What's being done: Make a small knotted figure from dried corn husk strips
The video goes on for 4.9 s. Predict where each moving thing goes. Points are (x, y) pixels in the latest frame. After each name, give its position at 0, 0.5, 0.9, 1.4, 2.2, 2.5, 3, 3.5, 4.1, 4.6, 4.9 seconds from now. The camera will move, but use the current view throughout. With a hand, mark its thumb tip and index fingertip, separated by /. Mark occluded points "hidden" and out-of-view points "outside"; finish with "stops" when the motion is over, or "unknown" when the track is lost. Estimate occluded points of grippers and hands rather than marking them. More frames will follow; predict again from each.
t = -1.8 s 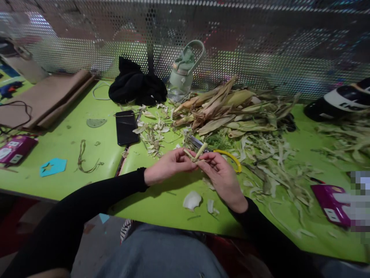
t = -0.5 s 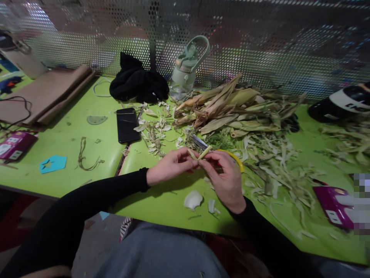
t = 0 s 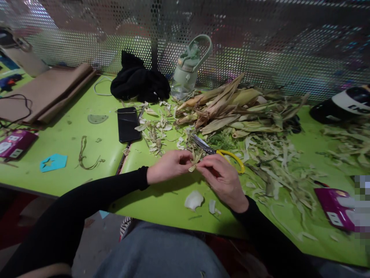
left hand: (195, 166)/(190, 168) (198, 161)/(195, 171) (198, 163)/(197, 170) (199, 167)/(200, 169) (196, 168)/(196, 165) (199, 171)/(198, 166) (200, 172)/(199, 164) (198, 168)/(194, 165) (201, 174)/(198, 170) (204, 172)/(196, 171) (200, 169)/(195, 169)
right hand: (198, 165)/(198, 167) (198, 163)/(197, 156) (201, 161)/(201, 161) (201, 168)/(200, 170) (199, 166)/(199, 167) (199, 167)/(199, 169) (202, 167)/(200, 169) (202, 168)/(198, 170) (201, 171)/(203, 167) stops

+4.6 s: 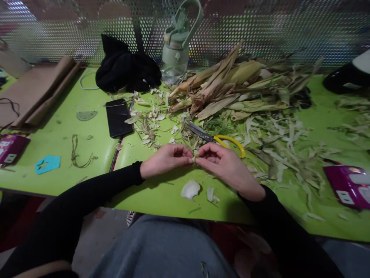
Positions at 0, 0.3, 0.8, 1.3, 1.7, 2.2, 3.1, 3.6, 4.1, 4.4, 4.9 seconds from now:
left hand: (199, 160)/(192, 160) (195, 158)/(190, 158) (195, 159)/(191, 157) (199, 163)/(194, 162) (197, 160)/(193, 159) (197, 163)/(195, 161) (198, 161)/(193, 158) (192, 159)/(191, 158) (188, 159)/(191, 156) (189, 160)/(190, 154) (187, 163)/(188, 159)

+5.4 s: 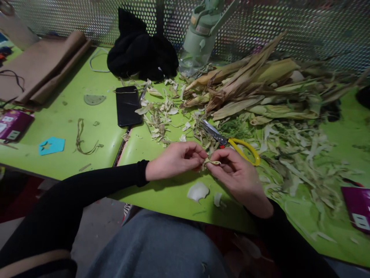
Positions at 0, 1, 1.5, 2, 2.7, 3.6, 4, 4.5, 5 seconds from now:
left hand: (202, 161)/(205, 159) (200, 178)/(198, 172) (200, 167)/(201, 165) (207, 166)/(200, 166) (208, 170)/(201, 169) (206, 156)/(200, 159) (204, 157)/(198, 160) (209, 168)/(206, 158) (210, 169)/(207, 160)
right hand: (206, 162)/(211, 162) (204, 174)/(205, 178) (202, 163)/(212, 160) (215, 158)/(221, 173) (209, 159)/(210, 162) (209, 158)/(213, 165) (210, 166)/(213, 176) (205, 168)/(203, 172) (209, 175)/(212, 187)

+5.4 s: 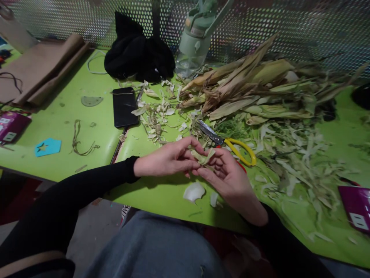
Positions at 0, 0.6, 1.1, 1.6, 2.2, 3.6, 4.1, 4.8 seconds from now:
left hand: (202, 167)/(202, 157) (204, 177)/(194, 176) (202, 181)/(195, 179) (199, 169)/(195, 176) (220, 183)/(198, 186) (207, 171)/(202, 182) (208, 177)/(197, 185) (201, 164)/(196, 159)
right hand: (198, 166)/(200, 156) (197, 175)/(201, 168) (200, 180)/(203, 171) (197, 171)/(202, 165) (202, 183)/(212, 180) (197, 176)/(198, 164) (203, 179)/(202, 172) (203, 169)/(204, 157)

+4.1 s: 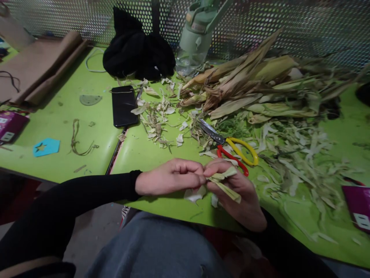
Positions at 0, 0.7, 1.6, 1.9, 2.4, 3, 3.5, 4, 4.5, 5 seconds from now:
left hand: (210, 178)/(198, 186) (203, 164)/(197, 159) (204, 178)/(198, 170) (204, 172)/(203, 169) (207, 185)/(201, 190) (202, 184)/(202, 194) (199, 184)/(189, 190) (206, 187)/(193, 193) (197, 163)/(201, 168) (203, 166)/(193, 170)
right hand: (204, 180)/(204, 172) (204, 170)/(205, 157) (205, 171)/(207, 173) (207, 161)/(204, 157) (201, 172)/(197, 168) (202, 176)/(202, 179) (204, 169)/(219, 189) (203, 163)/(217, 180) (199, 165)/(200, 159) (196, 170)/(201, 162)

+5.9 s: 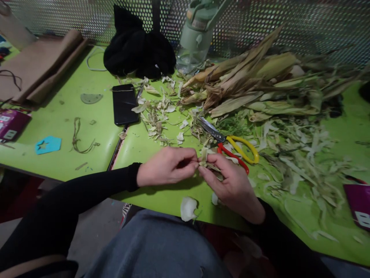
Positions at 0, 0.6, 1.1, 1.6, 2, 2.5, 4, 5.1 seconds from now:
left hand: (198, 165)/(192, 168) (201, 173)/(193, 176) (203, 177)/(190, 179) (219, 175)/(200, 177) (208, 172)/(194, 173) (204, 162)/(192, 163) (202, 158)/(198, 155) (203, 165)/(201, 169)
right hand: (199, 166)/(201, 166) (194, 177)/(197, 168) (202, 173)/(206, 172) (202, 183)/(210, 169) (199, 179)/(210, 168) (198, 163)/(201, 147) (204, 155)/(205, 160) (203, 152)/(203, 154)

